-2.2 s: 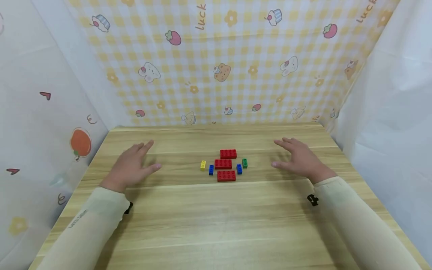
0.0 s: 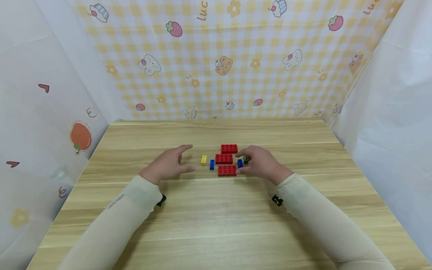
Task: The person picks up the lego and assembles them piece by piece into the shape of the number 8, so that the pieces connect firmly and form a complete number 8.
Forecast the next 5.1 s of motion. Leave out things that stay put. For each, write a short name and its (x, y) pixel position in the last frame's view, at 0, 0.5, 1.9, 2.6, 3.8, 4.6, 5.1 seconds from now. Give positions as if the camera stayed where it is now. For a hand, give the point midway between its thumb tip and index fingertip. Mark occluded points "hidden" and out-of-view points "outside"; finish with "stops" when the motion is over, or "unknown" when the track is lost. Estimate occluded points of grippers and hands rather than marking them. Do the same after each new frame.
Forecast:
small yellow brick: (204, 160) (204, 160) (204, 159) (205, 158) (216, 162) (220, 165) (221, 166)
left hand: (191, 157) (195, 157) (202, 160) (203, 161) (216, 165) (219, 169) (220, 170)

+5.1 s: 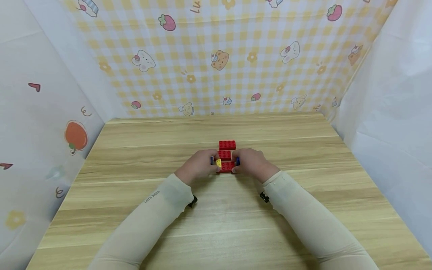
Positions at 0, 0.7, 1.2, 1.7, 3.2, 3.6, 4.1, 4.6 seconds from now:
right hand: (231, 169) (231, 170) (231, 170) (231, 169) (232, 164) (239, 155) stops

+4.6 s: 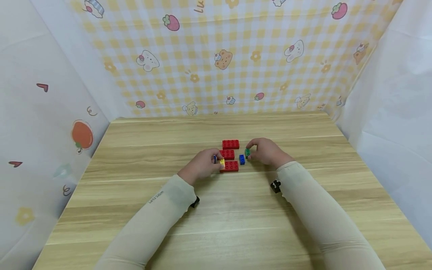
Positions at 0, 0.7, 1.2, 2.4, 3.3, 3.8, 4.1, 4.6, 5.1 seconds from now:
small green brick: (247, 151) (248, 151) (243, 153) (237, 161) stops
left hand: (221, 165) (221, 166) (221, 165) (221, 165) (221, 165) (220, 166) (220, 165) (220, 165) (217, 155)
right hand: (246, 154) (246, 153) (242, 155) (235, 164) stops

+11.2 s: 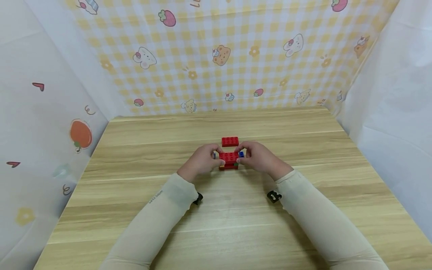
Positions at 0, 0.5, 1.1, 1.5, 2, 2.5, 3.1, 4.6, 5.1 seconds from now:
left hand: (222, 159) (222, 159) (212, 155) (211, 157) (211, 158) (211, 153) (216, 152) (221, 155) (221, 155)

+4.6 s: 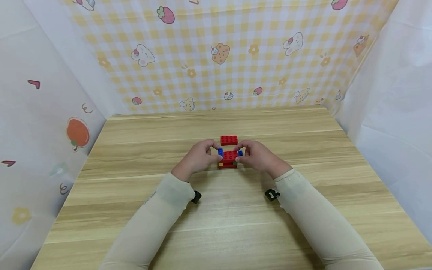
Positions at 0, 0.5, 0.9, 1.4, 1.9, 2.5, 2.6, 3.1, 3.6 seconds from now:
right hand: (233, 156) (233, 156) (235, 151) (239, 153) (238, 155) (240, 155) (240, 154) (241, 150) (235, 153)

